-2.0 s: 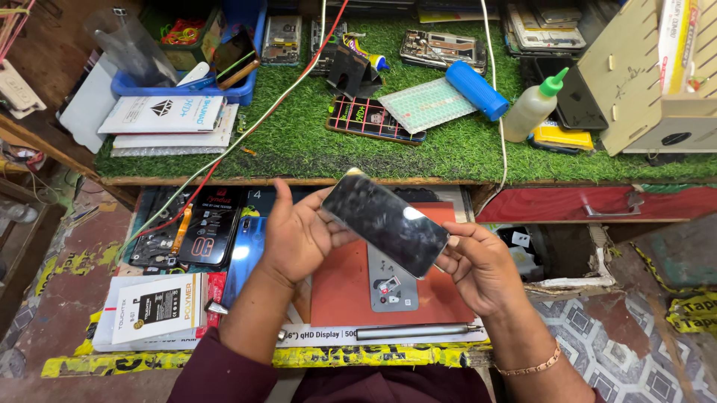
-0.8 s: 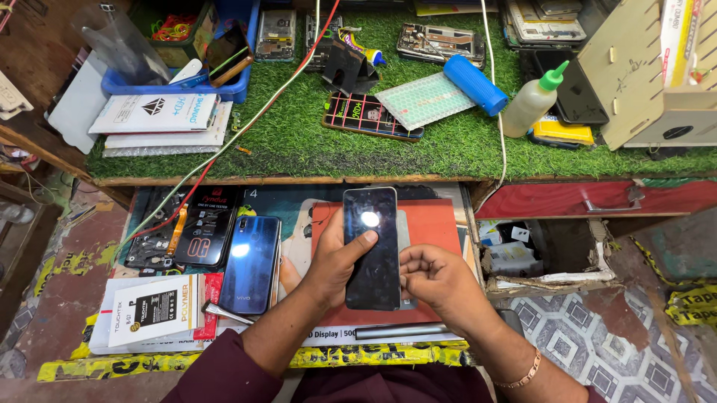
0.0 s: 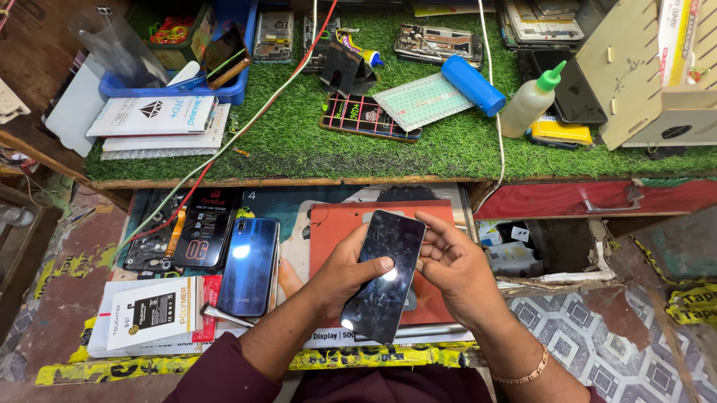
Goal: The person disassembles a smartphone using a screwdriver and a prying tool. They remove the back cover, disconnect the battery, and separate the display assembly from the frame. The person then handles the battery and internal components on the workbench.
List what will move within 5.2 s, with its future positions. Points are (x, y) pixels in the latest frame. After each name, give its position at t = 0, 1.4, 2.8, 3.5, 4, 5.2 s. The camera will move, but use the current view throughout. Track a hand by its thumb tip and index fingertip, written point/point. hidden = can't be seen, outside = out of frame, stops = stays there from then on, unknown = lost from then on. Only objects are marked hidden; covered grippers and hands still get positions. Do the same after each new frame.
black-screen smartphone with white battery: (383, 276) (360, 300) (349, 336) (347, 357) (352, 361) (414, 239)
left hand: (391, 260)/(397, 232) (364, 294)/(391, 261) (356, 339)/(387, 326) (346, 367)/(375, 362) (350, 377)/(372, 371) (369, 264)/(393, 249)
right hand: (419, 259)/(418, 215) (423, 276)/(417, 256) (406, 300)/(392, 296) (409, 334)/(390, 303) (411, 346)/(382, 306) (439, 229)/(434, 210)

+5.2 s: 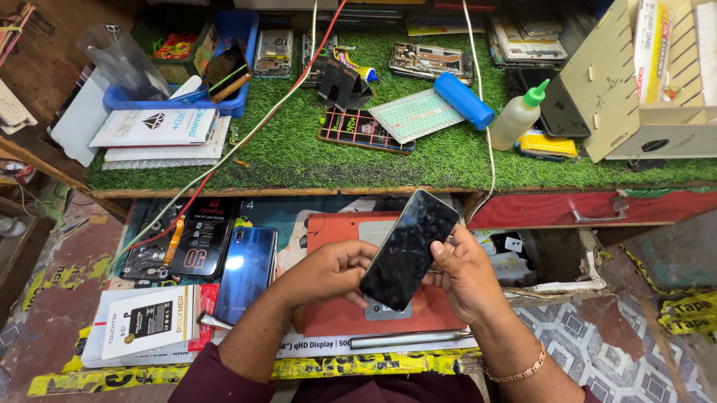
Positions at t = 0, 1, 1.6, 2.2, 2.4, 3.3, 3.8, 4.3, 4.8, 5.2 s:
black-screen smartphone with white battery: (409, 250) (403, 255) (393, 254) (385, 256) (382, 258) (385, 266) (388, 282) (389, 287) (403, 274) (397, 283)
left hand: (364, 274)/(388, 259) (375, 266)/(387, 241) (372, 268)/(374, 262) (366, 248)/(378, 221) (359, 244)/(372, 229) (351, 256)/(372, 253) (355, 287)/(378, 281) (358, 287)/(377, 287) (353, 246)/(375, 238) (374, 271)/(383, 234)
right hand: (433, 239)/(428, 221) (383, 293)/(428, 211) (381, 296)/(423, 215) (387, 300)/(414, 219) (389, 302)/(408, 221) (401, 312)/(403, 229) (418, 326)/(397, 249) (418, 330)/(393, 251) (414, 317)/(407, 230) (405, 304)/(390, 242)

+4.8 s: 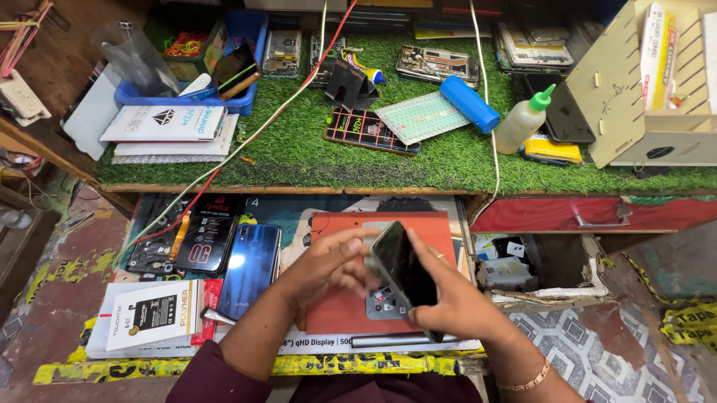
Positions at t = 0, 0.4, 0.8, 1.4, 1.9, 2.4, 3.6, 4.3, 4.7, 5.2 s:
black-screen smartphone with white battery: (404, 272) (399, 281) (395, 271) (390, 278) (386, 291) (384, 292) (380, 283) (379, 281) (382, 284) (383, 288)
silver phone frame: (381, 272) (380, 283) (359, 275) (340, 273) stops
small gray motherboard cover plate: hidden hidden (387, 228) (389, 236) (382, 243) (382, 246) hidden hidden hidden hidden
left hand: (356, 243)/(378, 236) (376, 268)/(386, 233) (359, 242)/(378, 224) (336, 230)/(383, 230) (338, 229)/(388, 238) (343, 231)/(386, 237) (333, 229)/(375, 233) (329, 229)/(372, 228) (336, 230)/(378, 234) (335, 230)/(377, 230)
right hand: (415, 315)/(410, 229) (406, 301)/(392, 240) (410, 272)/(384, 249) (392, 284)/(415, 228) (398, 259)/(400, 246) (399, 243)/(405, 233) (398, 258)/(398, 250) (395, 255)/(396, 247) (398, 257)/(402, 248) (377, 261)/(376, 253)

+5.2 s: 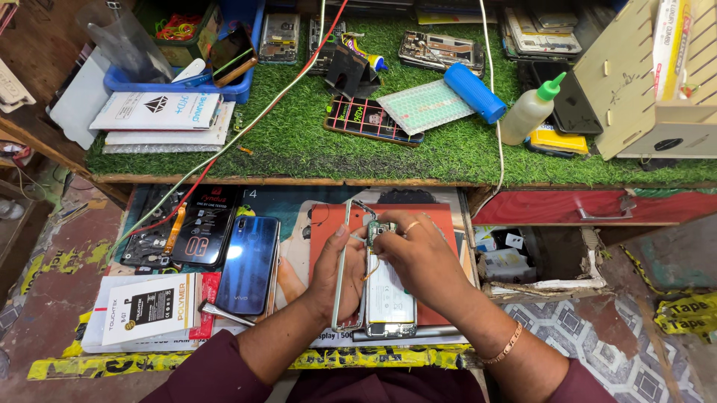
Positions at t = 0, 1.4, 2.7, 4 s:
black-screen smartphone with white battery: (390, 283) (383, 269) (384, 243) (365, 247)
silver phone frame: (345, 265) (338, 259) (316, 238) (316, 238)
left hand: (341, 224)/(384, 224) (325, 214)/(375, 215) (349, 224)/(355, 210) (330, 224)/(394, 234)
right hand: (384, 256)/(383, 248) (400, 231)/(400, 208) (408, 242)/(410, 218) (380, 261)/(400, 253)

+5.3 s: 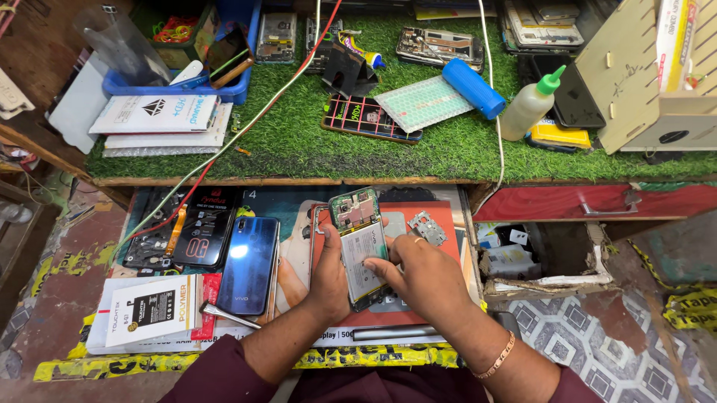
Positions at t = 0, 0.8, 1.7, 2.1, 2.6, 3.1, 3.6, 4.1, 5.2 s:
squeeze bottle with green nozzle: (530, 107) (530, 107) (530, 107) (530, 107) (527, 107) (433, 201) (427, 210) (426, 209) (418, 227)
left hand: (323, 227)/(384, 222) (322, 227)/(384, 223) (317, 224)/(386, 227) (313, 217)/(384, 218) (317, 215)/(384, 223) (325, 215)/(379, 220) (326, 216)/(381, 224) (328, 216)/(383, 225) (313, 214)/(367, 215)
right hand: (371, 265)/(399, 261) (382, 262)/(393, 268) (382, 264)/(390, 275) (393, 249)/(395, 257) (501, 117)/(537, 94) (442, 208)/(425, 186) (440, 213)/(414, 201) (431, 212)/(405, 209) (427, 232)/(395, 235)

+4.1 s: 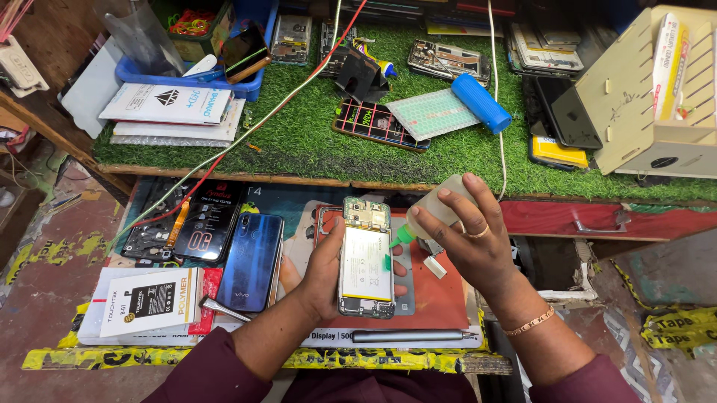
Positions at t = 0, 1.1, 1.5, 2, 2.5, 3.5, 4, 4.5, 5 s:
squeeze bottle with green nozzle: (438, 212) (430, 228) (430, 229) (429, 242) (483, 186) (532, 132) stops
left hand: (336, 215)/(389, 227) (322, 212)/(374, 216) (327, 211)/(377, 216) (329, 212)/(379, 219) (326, 209)/(377, 209) (336, 210)/(393, 210) (332, 212)/(391, 211) (336, 215)/(399, 218) (335, 212)/(404, 221)
right hand: (438, 216)/(415, 211) (433, 235)/(404, 236) (436, 233)/(409, 230) (421, 249)/(400, 254) (465, 199)/(486, 171) (382, 249)/(407, 248) (390, 251)/(403, 265) (396, 259)/(408, 278) (399, 265)/(406, 286)

